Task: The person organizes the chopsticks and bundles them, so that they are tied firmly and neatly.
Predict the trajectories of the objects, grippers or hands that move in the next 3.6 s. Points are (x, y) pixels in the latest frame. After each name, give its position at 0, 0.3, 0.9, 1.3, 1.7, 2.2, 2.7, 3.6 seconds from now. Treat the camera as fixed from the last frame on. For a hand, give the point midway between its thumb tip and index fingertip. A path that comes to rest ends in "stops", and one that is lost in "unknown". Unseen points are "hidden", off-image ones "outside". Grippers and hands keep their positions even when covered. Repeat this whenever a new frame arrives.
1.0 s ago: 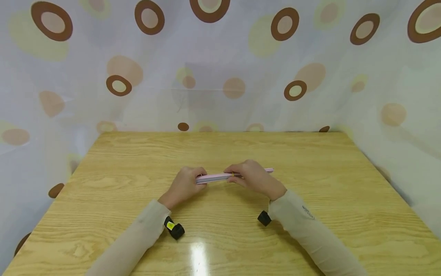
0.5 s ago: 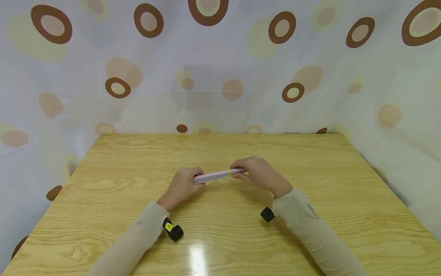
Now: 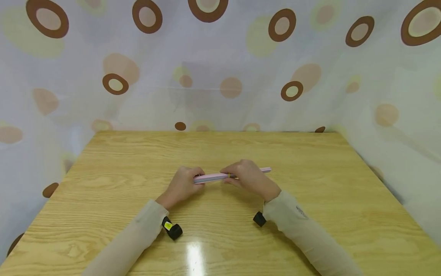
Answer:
yellow rubber band: (230, 176) (230, 175) (227, 174) (229, 178) (227, 176) (226, 176) (226, 180) (221, 172)
right hand: (226, 176) (228, 175) (231, 173) (226, 180) (234, 175) (229, 176) (224, 181) (241, 170)

